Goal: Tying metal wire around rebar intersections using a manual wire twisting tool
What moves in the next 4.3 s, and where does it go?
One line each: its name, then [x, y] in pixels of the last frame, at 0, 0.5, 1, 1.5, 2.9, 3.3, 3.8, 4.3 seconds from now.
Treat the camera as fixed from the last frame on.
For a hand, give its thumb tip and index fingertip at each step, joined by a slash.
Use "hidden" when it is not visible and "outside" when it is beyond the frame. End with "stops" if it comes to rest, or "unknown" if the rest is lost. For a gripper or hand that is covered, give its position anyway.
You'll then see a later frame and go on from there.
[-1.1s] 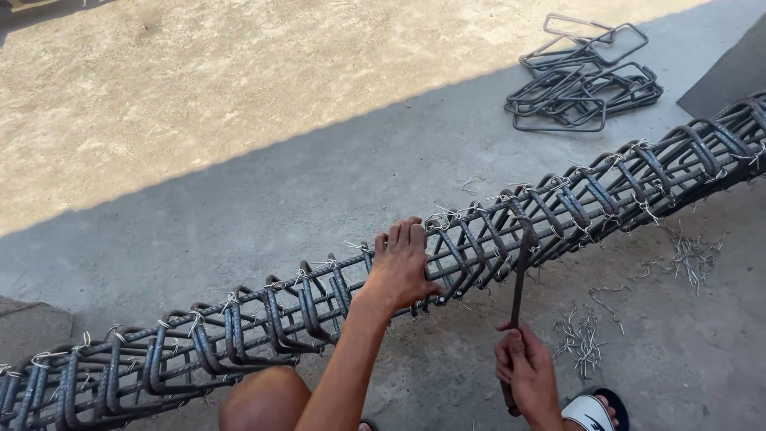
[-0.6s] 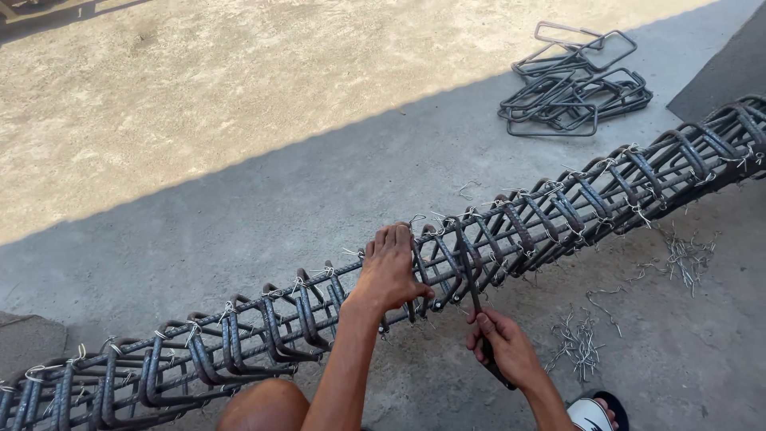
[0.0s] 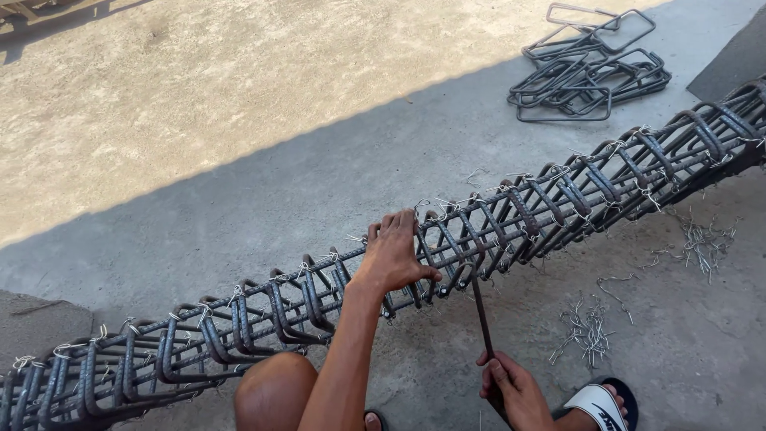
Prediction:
dark metal wire twisting tool: [486, 335] [459, 362] [444, 335] [433, 327] [499, 341] [488, 332] [492, 311] [487, 378]
short bent piece of silver tie wire: [430, 201] [430, 201] [430, 201] [430, 201] [427, 204] [430, 193] [438, 205] [425, 172]
left hand: [441, 284]/[415, 224] [444, 282]/[419, 231] [439, 283]/[416, 225] [442, 284]/[418, 223] [453, 267]/[419, 234] [470, 254]/[428, 223] [467, 269]/[427, 227] [423, 188]/[431, 210]
right hand: [492, 361]/[478, 366] [469, 378]/[462, 386] [448, 342]/[441, 340] [434, 335]/[428, 339] [501, 351]/[494, 363] [489, 338]/[480, 354] [494, 314]/[481, 330] [490, 388]/[490, 397]

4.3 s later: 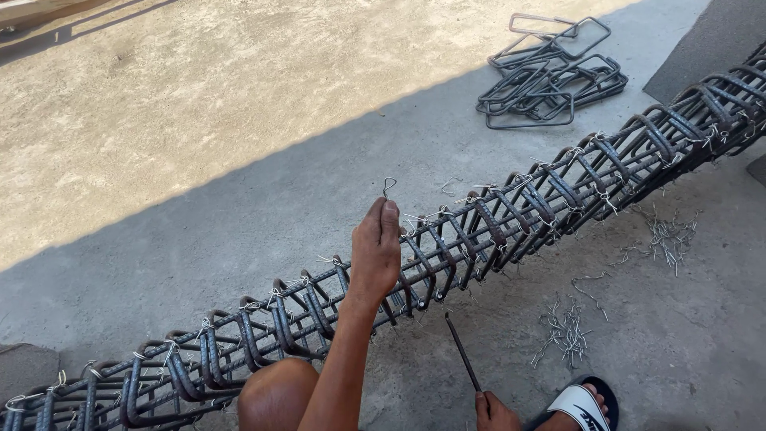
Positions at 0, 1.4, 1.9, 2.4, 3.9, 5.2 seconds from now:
short bent piece of silver tie wire: [387, 189] hidden [486, 329] [452, 276] [448, 277] [448, 266]
left hand: [390, 204]/[401, 224] [487, 384]/[483, 400] [488, 367]/[500, 365] [428, 267]/[422, 265] [427, 252]/[419, 271] [426, 271]/[421, 251]
right hand: [480, 394]/[481, 403] [511, 324]/[489, 341] [494, 355]/[474, 347] [475, 298]/[460, 287] [461, 290]/[456, 283] [465, 279]/[459, 279]

